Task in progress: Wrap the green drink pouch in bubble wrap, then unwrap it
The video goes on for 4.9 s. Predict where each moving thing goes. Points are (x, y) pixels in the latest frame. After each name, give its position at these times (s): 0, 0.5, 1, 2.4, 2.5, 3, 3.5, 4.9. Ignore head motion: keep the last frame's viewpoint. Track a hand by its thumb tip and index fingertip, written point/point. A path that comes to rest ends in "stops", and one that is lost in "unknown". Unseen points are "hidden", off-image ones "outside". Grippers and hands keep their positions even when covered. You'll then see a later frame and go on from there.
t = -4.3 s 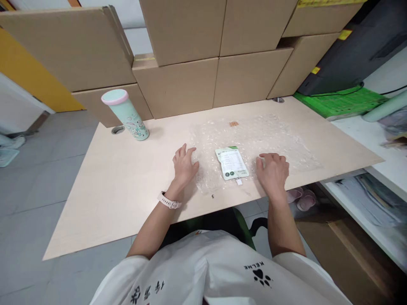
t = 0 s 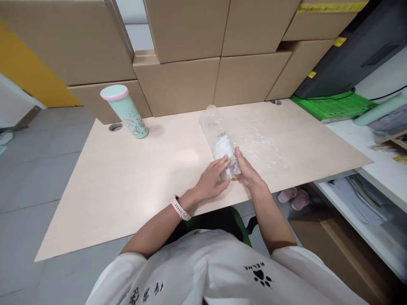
green and white drink pouch: (225, 153) (229, 156) (207, 159) (218, 155) (218, 156) (218, 156) (217, 155) (228, 163)
clear bubble wrap sheet: (238, 147) (240, 145) (214, 153) (215, 148) (216, 149) (216, 149) (215, 148) (228, 167)
left hand: (230, 183)/(233, 161) (229, 179)/(228, 160) (211, 165)/(204, 157) (226, 181)/(228, 166) (225, 184)/(228, 167) (225, 184)/(228, 167) (223, 183)/(227, 168) (207, 163)/(219, 158)
right hand: (234, 146)/(221, 157) (236, 155)/(242, 162) (220, 163)/(219, 157) (234, 169)/(232, 162) (245, 166)/(243, 161) (240, 163)/(239, 156) (233, 165)/(233, 163) (236, 165)/(235, 156)

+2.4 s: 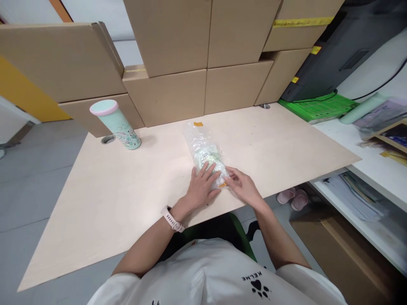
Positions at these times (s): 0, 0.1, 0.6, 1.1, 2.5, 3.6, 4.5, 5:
green and white drink pouch: (211, 163) (211, 163) (211, 163) (210, 163) (219, 171) (211, 170) (199, 162) (213, 157)
clear bubble wrap sheet: (208, 156) (208, 156) (209, 156) (207, 156) (219, 175) (211, 175) (217, 149) (229, 142)
left hand: (220, 189)/(222, 173) (220, 191)/(222, 174) (220, 191)/(222, 174) (217, 190)/(221, 175) (196, 173)/(210, 166) (205, 171)/(201, 155) (191, 166)/(186, 154) (226, 193)/(226, 172)
right hand: (227, 176)/(225, 169) (237, 172)/(236, 167) (233, 170)/(232, 162) (226, 172)/(226, 170) (226, 173)/(225, 164) (213, 171)/(219, 154) (255, 140)/(250, 145) (255, 145)/(254, 154)

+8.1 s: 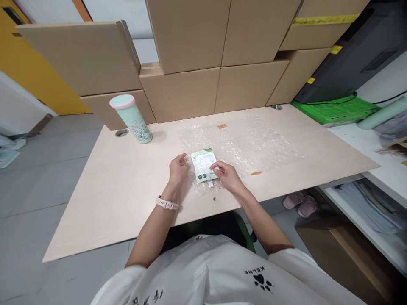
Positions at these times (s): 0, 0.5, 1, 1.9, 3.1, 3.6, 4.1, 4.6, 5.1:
green and white drink pouch: (205, 165) (205, 166) (202, 166) (202, 171) (198, 173) (201, 172) (221, 163) (221, 164) (215, 164)
clear bubble wrap sheet: (238, 151) (236, 151) (231, 149) (234, 154) (238, 158) (241, 157) (244, 157) (247, 158) (233, 155)
left hand: (189, 165)/(187, 155) (189, 163)/(185, 153) (186, 167)/(182, 158) (187, 169)/(189, 161) (190, 162)/(181, 151) (191, 159)/(183, 149) (230, 195)/(235, 170) (219, 189)/(234, 172) (226, 193)/(236, 184)
right hand: (213, 170)/(211, 170) (213, 171)/(212, 172) (212, 169)/(210, 172) (211, 178)/(207, 177) (208, 179)/(203, 169) (207, 179)/(204, 171) (219, 172)/(216, 170) (230, 158)/(224, 167) (223, 157)/(221, 160)

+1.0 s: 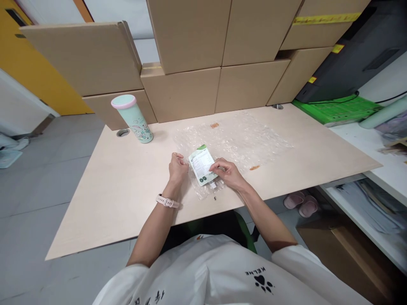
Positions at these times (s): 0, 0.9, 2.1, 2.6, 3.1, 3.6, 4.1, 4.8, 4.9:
green and white drink pouch: (203, 165) (203, 171) (199, 173) (201, 171) (221, 163) (222, 164) (215, 164) stops
clear bubble wrap sheet: (231, 149) (235, 153) (238, 158) (241, 157) (245, 157) (247, 157) (234, 154) (244, 161) (244, 161)
left hand: (187, 166)/(183, 157) (188, 168)/(190, 160) (191, 162)/(181, 150) (192, 158)/(183, 148) (231, 194)/(236, 169) (220, 189)/(235, 172) (226, 193)/(237, 183) (204, 168)/(199, 157) (205, 168)/(197, 157)
right hand: (213, 168)/(210, 171) (212, 177)/(208, 177) (209, 179)/(203, 168) (208, 178)/(204, 170) (219, 171)/(217, 169) (231, 157)/(225, 166) (223, 157)/(221, 160) (225, 158)/(224, 164) (225, 160)/(225, 164)

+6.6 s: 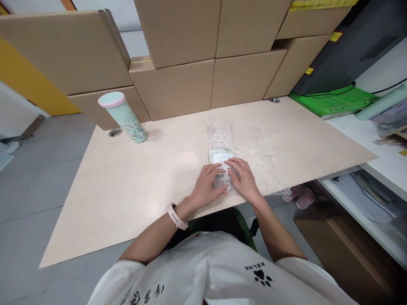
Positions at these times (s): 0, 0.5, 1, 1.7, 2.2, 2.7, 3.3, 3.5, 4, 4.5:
green and white drink pouch: (222, 164) (222, 161) (232, 167) (224, 170) (207, 171) (208, 165) (220, 177) (220, 180) (213, 162) (206, 160)
clear bubble wrap sheet: (237, 159) (222, 155) (233, 159) (224, 161) (207, 161) (205, 141) (209, 161) (212, 172) (213, 168) (206, 164)
left hand: (226, 184)/(226, 173) (216, 172)/(219, 163) (230, 198)/(239, 182) (219, 172)/(216, 164) (212, 168)/(209, 157) (206, 163)/(204, 155) (195, 160)/(196, 142) (208, 171)/(208, 153) (202, 165)/(207, 157) (205, 161)/(198, 150)
right hand: (231, 168)/(224, 163) (222, 169)/(218, 156) (251, 170)/(245, 162) (225, 175)/(220, 160) (213, 183)/(205, 165) (226, 156)/(209, 157) (226, 174)/(218, 169) (229, 181)/(220, 176) (221, 161)/(217, 159) (214, 162)/(222, 143)

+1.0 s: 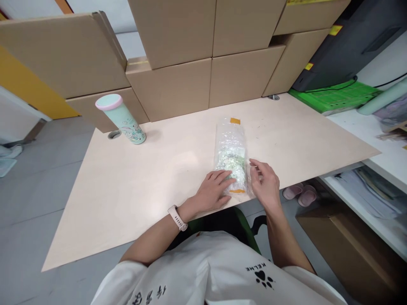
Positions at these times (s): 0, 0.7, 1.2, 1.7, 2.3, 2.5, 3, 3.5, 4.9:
green and white drink pouch: (231, 166) (223, 170) (206, 171) (206, 165) (219, 177) (219, 180) (211, 162) (205, 160) (206, 161)
clear bubble wrap sheet: (231, 158) (223, 161) (205, 161) (203, 141) (208, 162) (211, 172) (211, 168) (205, 164) (206, 164)
left hand: (230, 197)/(238, 182) (217, 172)/(215, 164) (210, 168)/(208, 157) (204, 163)/(202, 156) (193, 161)/(194, 143) (206, 172)/(207, 153) (200, 166)/(206, 157) (204, 162)/(196, 151) (192, 162)/(190, 155)
right hand: (250, 169)/(244, 161) (224, 175)/(219, 160) (212, 183)/(203, 166) (224, 156)/(208, 157) (225, 174)/(217, 169) (228, 181)/(219, 176) (219, 161)/(216, 159) (212, 163)/(221, 143) (223, 159)/(215, 159)

